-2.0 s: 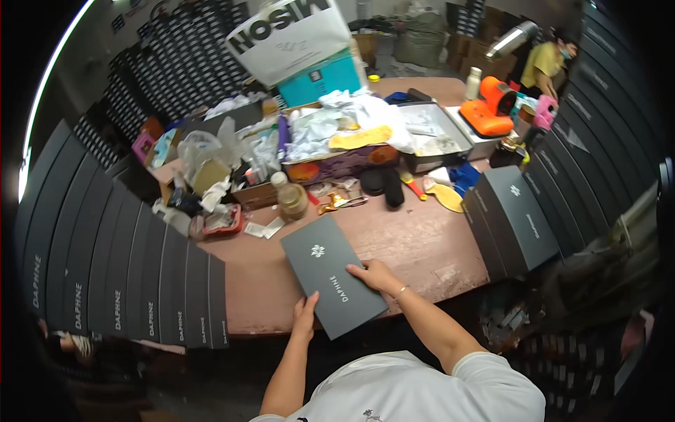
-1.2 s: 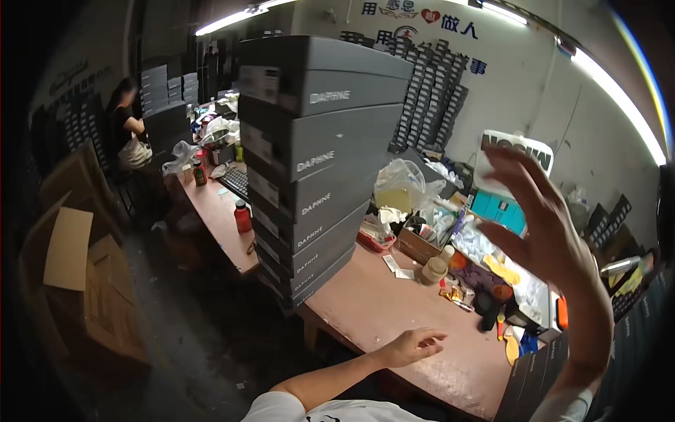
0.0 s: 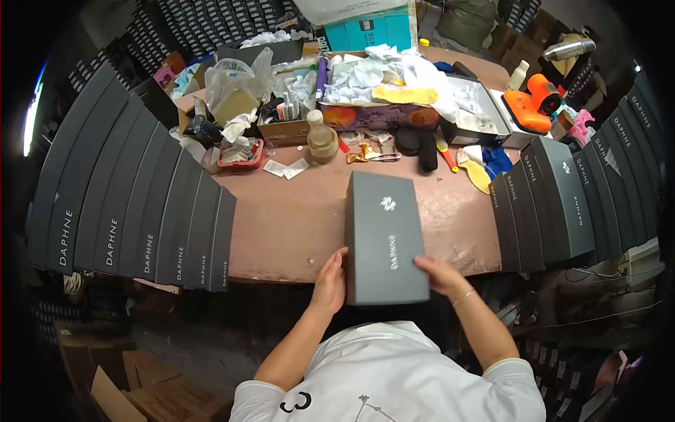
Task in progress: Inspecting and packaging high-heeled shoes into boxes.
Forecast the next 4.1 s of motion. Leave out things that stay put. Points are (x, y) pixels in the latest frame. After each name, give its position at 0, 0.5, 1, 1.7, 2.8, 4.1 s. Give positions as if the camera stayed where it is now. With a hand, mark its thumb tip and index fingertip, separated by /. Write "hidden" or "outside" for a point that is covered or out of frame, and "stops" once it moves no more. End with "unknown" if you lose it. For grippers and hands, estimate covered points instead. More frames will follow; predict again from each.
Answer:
gray shoebox lid: (387, 238) (304, 250) (304, 267) stops
gray shoebox base: (351, 243) (388, 236) stops
white ribbed foam sheet: hidden (381, 234) (361, 216) (345, 216) stops
cream high-heeled shoe: hidden hidden hidden (362, 222) (334, 224) (336, 274)
white translucent shoe bag: hidden hidden (390, 230) (362, 211) (341, 238) (309, 219)
left hand: (338, 254)/(352, 247) (286, 253)/(277, 241) (372, 235)/(368, 222) (342, 236)/(356, 227) (276, 193)/(295, 185) (307, 267)/(330, 252)
right hand: (416, 256)/(407, 258) (378, 264)/(382, 235) (340, 279)/(332, 266) (372, 274)/(374, 245) (373, 285)/(370, 253) (333, 277)/(333, 249)

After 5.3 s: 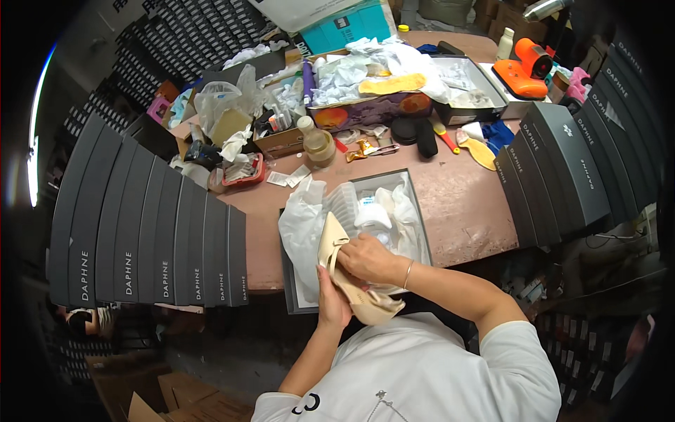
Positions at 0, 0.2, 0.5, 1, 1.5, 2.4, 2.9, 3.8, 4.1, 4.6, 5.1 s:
cream high-heeled shoe: (350, 274) (338, 272) (345, 265) (350, 290) (349, 285) (349, 293) (352, 303) (341, 290) (343, 283) (335, 284) (357, 298)
white molded toe shaper: (372, 215) (372, 215) (372, 215) (372, 215) (372, 215) (372, 215) (372, 215) (335, 282) (335, 278) (326, 273) hidden
small whitish shoe insert: hidden (352, 256) (395, 233) (395, 233) (395, 233) (395, 233) (395, 233) (378, 212) (373, 206) (370, 219) (354, 241)
left hand: (315, 265)/(344, 252) (304, 263)/(332, 255) (305, 259)/(332, 241) (304, 239)/(317, 235) (312, 234)/(323, 227) (305, 242)/(321, 233) (317, 252)/(330, 246) (336, 292)/(345, 277) (342, 281)/(349, 275) (325, 277)/(344, 276) (334, 282)/(339, 271)
right hand: (350, 266)/(347, 257) (373, 262)/(370, 251) (328, 271)/(330, 262) (311, 285)/(318, 264) (350, 284)/(343, 269) (346, 296)/(334, 280) (340, 316)/(338, 294) (362, 253)/(359, 237) (368, 212)/(371, 205) (373, 218)/(370, 211) (333, 266)/(313, 239)

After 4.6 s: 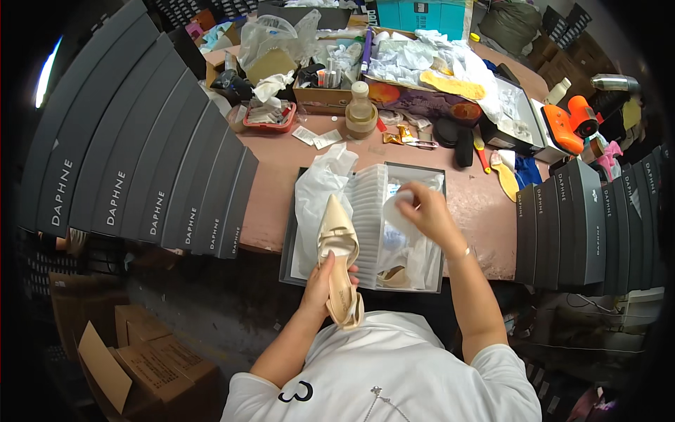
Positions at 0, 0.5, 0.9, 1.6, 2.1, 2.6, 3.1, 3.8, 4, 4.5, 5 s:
cream high-heeled shoe: (340, 264) (360, 285) (355, 254) (361, 254) (370, 256) (375, 262) (378, 260) (366, 257) (339, 206) (340, 191) (340, 191)
cream high-heeled shoe: (406, 253) (406, 253) (406, 253) (406, 253) (406, 253) (406, 253) (406, 253) (406, 253) (408, 238) (415, 243) (439, 245)
white translucent shoe bag: (419, 248) (419, 248) (419, 248) (419, 248) (419, 248) (419, 248) (419, 248) (419, 248) (422, 221) (418, 241) (346, 201)
small whitish shoe insert: (398, 208) (374, 226) (355, 239) hidden hidden hidden hidden hidden hidden hidden hidden
crumpled bluish-white paper wad: (393, 236) (393, 236) (393, 233) (362, 237) (372, 244) (378, 249) (383, 248) (371, 237) (339, 193) hidden hidden
left hand: (332, 254)/(350, 258) (341, 262)/(346, 251) (340, 244)/(349, 244) (347, 243)/(359, 239) (353, 247)/(362, 240) (359, 252)/(370, 249) (363, 248)/(375, 248) (353, 238)/(363, 238) (329, 214)/(320, 202) (356, 204)/(379, 201) (289, 177)/(314, 161)
right hand: (400, 208)/(399, 200) (344, 244)/(334, 211) (393, 250)/(398, 237) (362, 254)/(369, 241) (371, 260)/(378, 250) (374, 264)/(382, 256) (379, 255)/(386, 224) (376, 240)/(379, 202) (398, 272)/(399, 253) (459, 304)/(448, 277) (468, 266)/(466, 256)

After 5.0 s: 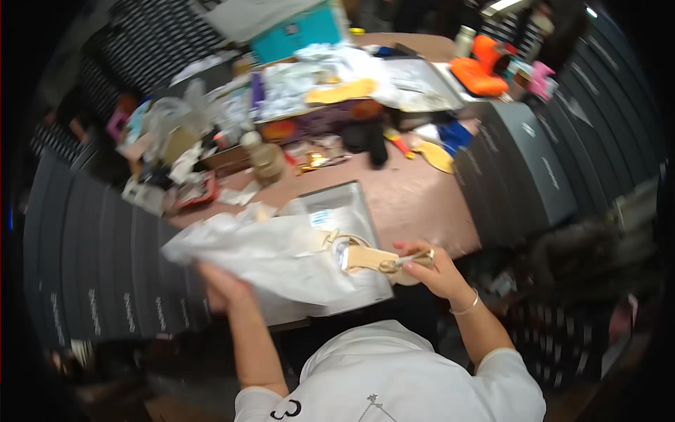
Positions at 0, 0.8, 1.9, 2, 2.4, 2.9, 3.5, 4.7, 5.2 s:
cream high-heeled shoe: (367, 258) (328, 285) (314, 299) (314, 299) (304, 283) (289, 292) (316, 241) (314, 308) (304, 316)
white translucent shoe bag: (264, 253) (347, 243) stops
white molded toe shaper: hidden hidden hidden hidden (301, 271) (337, 238) hidden (343, 242) (343, 242)
left hand: (212, 249)/(229, 226) (282, 258)/(307, 248) (277, 285)/(318, 279) (280, 283)/(317, 270) (269, 272)/(299, 255) (255, 275)/(284, 262) (289, 259)/(310, 248) (272, 260)/(277, 247) (266, 269)/(284, 251)
right hand: (406, 267)/(402, 257) (318, 280)/(318, 266) (308, 304)/(298, 275) (313, 307)/(301, 276) (324, 279)/(311, 263) (328, 271)/(323, 260) (286, 248)/(297, 240) (282, 286)/(279, 259) (326, 313)/(305, 301)

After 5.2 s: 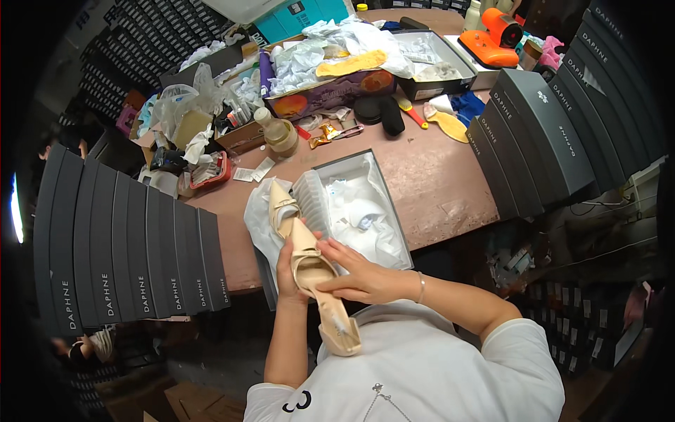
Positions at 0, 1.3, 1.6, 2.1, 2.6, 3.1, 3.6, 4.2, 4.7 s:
cream high-heeled shoe: (320, 285) (322, 268) (331, 251) (330, 259) (324, 260) (340, 283) (325, 253) (354, 253) (350, 223)
white molded toe shaper: (359, 211) (353, 213) (353, 225) (328, 253) (316, 245) hidden hidden hidden hidden
small whitish shoe insert: hidden hidden (340, 188) (340, 188) (348, 182) (334, 206) (315, 238) hidden hidden
crumpled bluish-white paper wad: (368, 223) (368, 223) (368, 223) (368, 223) (368, 223) (368, 223) (343, 229) (342, 236) (340, 212)
left hand: (282, 241)/(300, 223) (301, 255)/(325, 245) (304, 240)/(330, 226) (319, 249)/(327, 239) (320, 246)/(336, 241) (319, 257)/(333, 249) (308, 243)/(324, 236) (339, 244)/(371, 248) (284, 259)/(289, 240)
right hand: (342, 283)/(322, 271) (353, 218)/(361, 212) (367, 219)/(363, 214) (344, 266)/(332, 257) (348, 182)/(350, 179) (323, 250)/(305, 218) (357, 242)/(350, 227) (347, 235)/(347, 194) (363, 221)/(351, 206)

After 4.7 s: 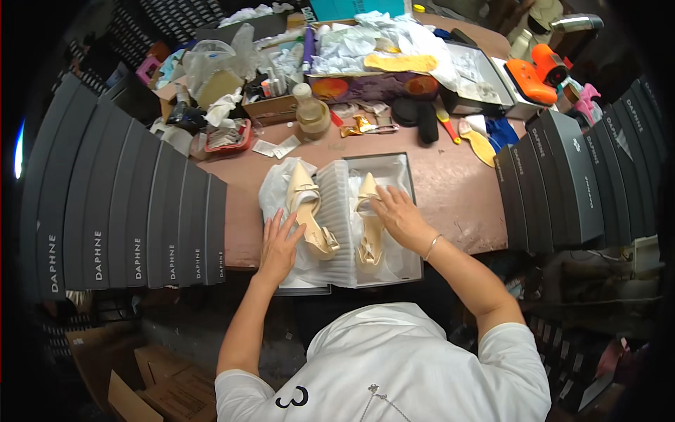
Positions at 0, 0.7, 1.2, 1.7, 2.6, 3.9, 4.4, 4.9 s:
cream high-heeled shoe: (309, 211) (325, 237) (323, 245) (329, 262) (307, 251) (443, 228) (392, 236) (395, 237)
cream high-heeled shoe: (369, 219) (378, 222) (375, 239) (374, 245) (464, 198) (456, 207) stops
white translucent shoe bag: (278, 198) (278, 198) (278, 198) (278, 198) (278, 198) (330, 108) (355, 193) (391, 226)
left hand: (293, 242)/(303, 224) (330, 254)/(336, 238) (333, 271)/(337, 258) (292, 220)/(337, 231) (325, 267)/(328, 258) (305, 123)/(299, 115) (322, 206)/(330, 195) (399, 317)/(410, 307)
right hand: (383, 221)/(374, 203) (386, 249)/(376, 244) (379, 271)/(369, 260) (383, 212)/(361, 229) (463, 181)/(456, 189) (500, 319)/(428, 256) (445, 252)/(389, 240) (414, 252)/(386, 225)

